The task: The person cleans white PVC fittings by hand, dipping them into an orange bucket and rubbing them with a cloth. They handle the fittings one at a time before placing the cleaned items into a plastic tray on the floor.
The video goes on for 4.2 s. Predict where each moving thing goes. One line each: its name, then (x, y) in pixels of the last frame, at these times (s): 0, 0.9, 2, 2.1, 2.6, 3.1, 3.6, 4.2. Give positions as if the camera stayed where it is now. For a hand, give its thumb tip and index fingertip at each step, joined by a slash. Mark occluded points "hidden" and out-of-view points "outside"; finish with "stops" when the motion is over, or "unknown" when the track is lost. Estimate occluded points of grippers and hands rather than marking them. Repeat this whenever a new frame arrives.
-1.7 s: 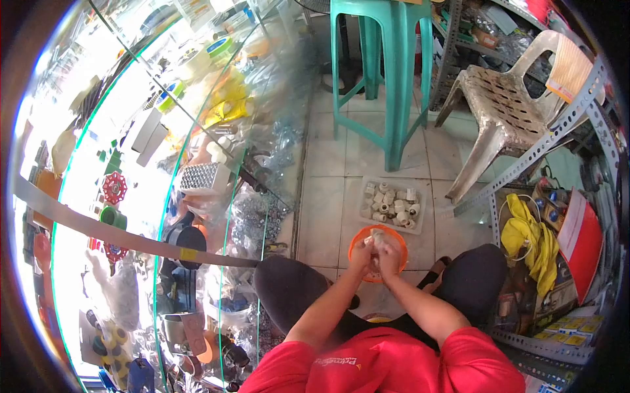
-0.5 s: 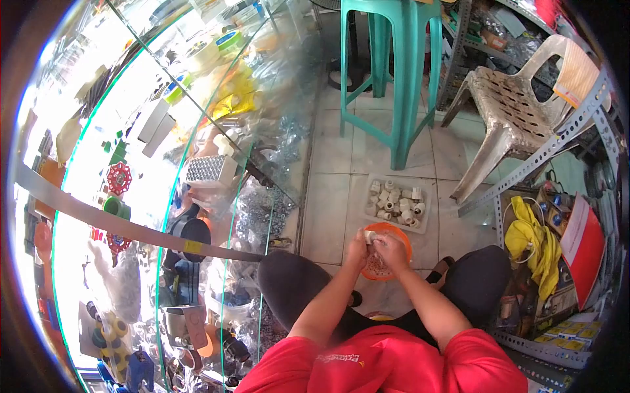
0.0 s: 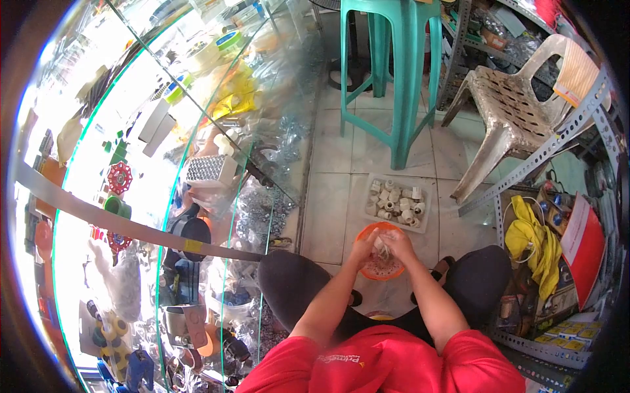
white PVC fitting: (368, 235) (366, 234) hidden hidden hidden (377, 239) (388, 234) (397, 233)
left hand: (376, 230)/(379, 240) (353, 225)/(368, 223) (373, 234)/(383, 235) (369, 233)/(379, 233) (366, 231)/(377, 232) (369, 231)/(380, 231) (382, 240)/(383, 236) (368, 234)/(364, 231)
right hand: (382, 236)/(385, 235) (381, 244)/(381, 235) (390, 240)/(388, 235) (385, 240)/(382, 234) (378, 243)/(376, 236) (393, 234)/(397, 229) (393, 231)/(386, 229) (402, 227)/(396, 229)

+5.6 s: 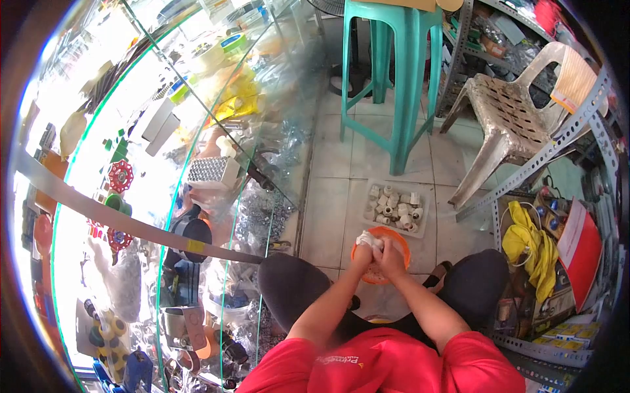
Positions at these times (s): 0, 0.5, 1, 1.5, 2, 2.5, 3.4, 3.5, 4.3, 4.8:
white cloth rag: (367, 240) (368, 241) (369, 241) (374, 243) (369, 249) (375, 253) (377, 237) (373, 238) stops
white PVC fitting: (378, 244) (378, 245) (380, 245) (395, 231) (385, 245) (415, 197) hidden hidden hidden hidden
white PVC fitting: hidden hidden hidden hidden hidden hidden (393, 217) (390, 229) (381, 250) (380, 247)
left hand: (369, 240)/(375, 241) (368, 240)/(375, 240) (369, 239)/(375, 239) (369, 236)/(378, 231) (375, 247)/(375, 245) (375, 252)/(378, 250) (381, 240)/(384, 233) (384, 248)/(385, 239) (382, 256)/(383, 245) (372, 241)/(378, 242)
right hand: (376, 249)/(383, 241) (374, 248)/(382, 241) (377, 248)/(385, 247) (406, 226)/(396, 234) (382, 251)/(385, 240) (414, 203)/(423, 200) (391, 227)/(397, 212) (390, 238)/(394, 221) (378, 257)/(383, 241) (376, 253)/(383, 240)

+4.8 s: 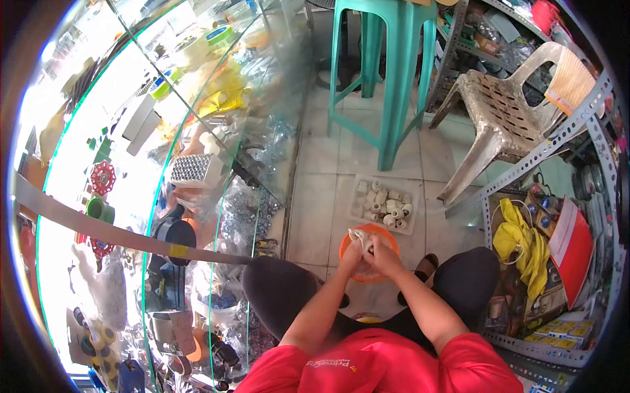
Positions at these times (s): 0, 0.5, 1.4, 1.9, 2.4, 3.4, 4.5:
left hand: (361, 239)/(367, 239) (361, 238)/(369, 236) (372, 246)/(368, 236) (367, 240)/(370, 237) stops
right hand: (365, 252)/(372, 238) (366, 247)/(372, 235) (379, 239)/(376, 240) (375, 240)/(379, 236) (367, 246)/(371, 237) (369, 245)/(373, 229) (372, 240)/(374, 240)

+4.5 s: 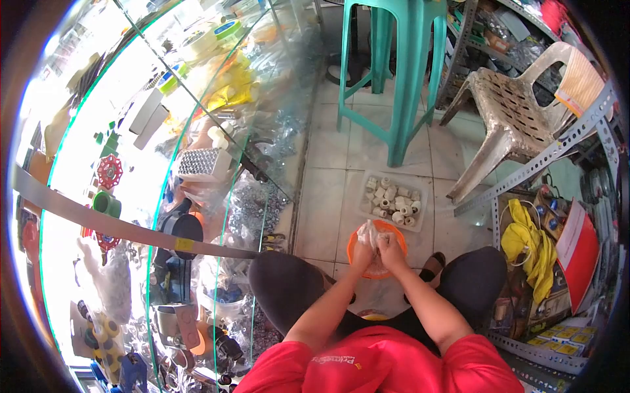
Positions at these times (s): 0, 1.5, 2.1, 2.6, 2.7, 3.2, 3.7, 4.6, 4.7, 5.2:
white cloth rag: (368, 235) (366, 242) (366, 245) (365, 250) (364, 249) (364, 245) (362, 245) (366, 247) (363, 247) (368, 235)
white PVC fitting: (377, 239) (402, 211) hidden hidden hidden hidden hidden hidden hidden hidden
left hand: (373, 237)/(369, 225) (372, 246)/(370, 241) (369, 253)/(370, 248) (369, 252)/(367, 249) (365, 250)/(364, 249) (365, 242)/(364, 244) (359, 239)/(363, 245) (365, 242)/(368, 243) (362, 242)/(367, 242) (369, 237)/(372, 233)
right hand: (380, 237)/(383, 237) (406, 207)/(414, 206) (393, 191)/(402, 184) (382, 206)/(384, 200) (380, 213)/(380, 204) (372, 212)/(372, 207) (365, 205)/(368, 199) (376, 238)/(377, 237) (381, 236)/(384, 235) (378, 236)/(382, 237)

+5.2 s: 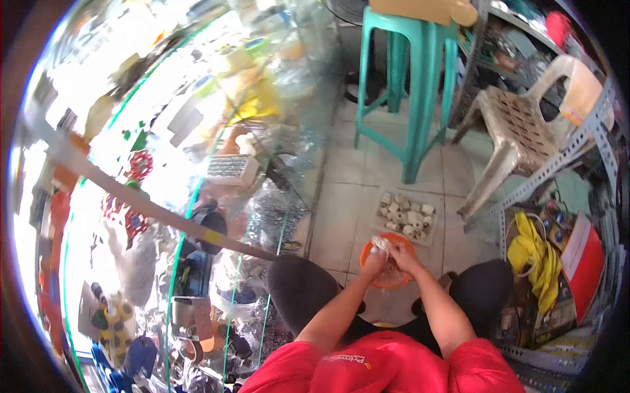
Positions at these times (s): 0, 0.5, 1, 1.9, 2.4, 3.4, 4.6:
white PVC fitting: hidden hidden hidden hidden (394, 260) (396, 246) (399, 240)

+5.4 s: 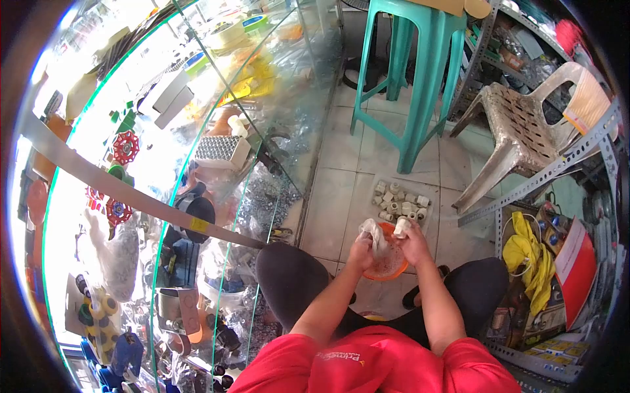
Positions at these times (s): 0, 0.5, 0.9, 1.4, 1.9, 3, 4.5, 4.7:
white cloth rag: (374, 235) (374, 237) (373, 238) (382, 246) (379, 239) (381, 244) (377, 242) (380, 239)
white PVC fitting: (402, 228) (383, 242) (381, 240) (370, 241) hidden hidden (400, 235) (398, 235)
left hand: (373, 233)/(377, 226) (374, 233)/(377, 236) (377, 235)/(384, 236) (359, 228)/(376, 230) (378, 238)/(385, 234) (385, 245)/(386, 236) (374, 233)/(383, 230) (383, 239)/(392, 238)
right hand: (407, 228)/(403, 221) (381, 250)/(384, 237) (384, 245)/(383, 233) (390, 243)/(388, 246) (386, 243)/(390, 234) (391, 235)/(392, 235) (400, 234)/(399, 230) (403, 230)/(397, 229)

